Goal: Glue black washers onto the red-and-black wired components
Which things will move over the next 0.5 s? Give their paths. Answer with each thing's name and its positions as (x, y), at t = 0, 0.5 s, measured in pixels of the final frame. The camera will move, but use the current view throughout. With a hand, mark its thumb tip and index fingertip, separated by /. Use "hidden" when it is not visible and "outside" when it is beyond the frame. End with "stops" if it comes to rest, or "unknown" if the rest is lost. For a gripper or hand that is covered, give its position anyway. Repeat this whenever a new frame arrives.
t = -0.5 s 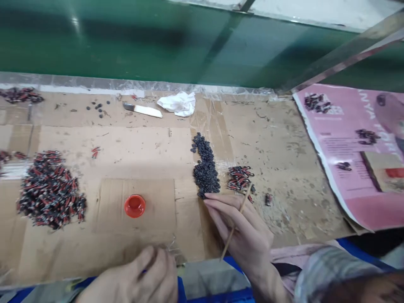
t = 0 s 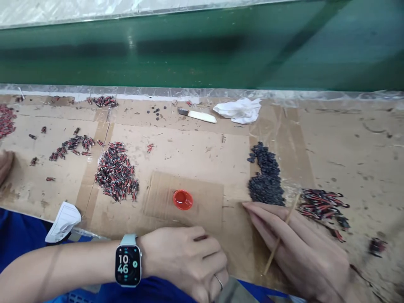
thin wooden glue stick: (282, 233) (302, 258)
left hand: (217, 265)/(213, 267) (213, 248)/(214, 249)
right hand: (260, 222)/(247, 203) (250, 227)/(246, 224)

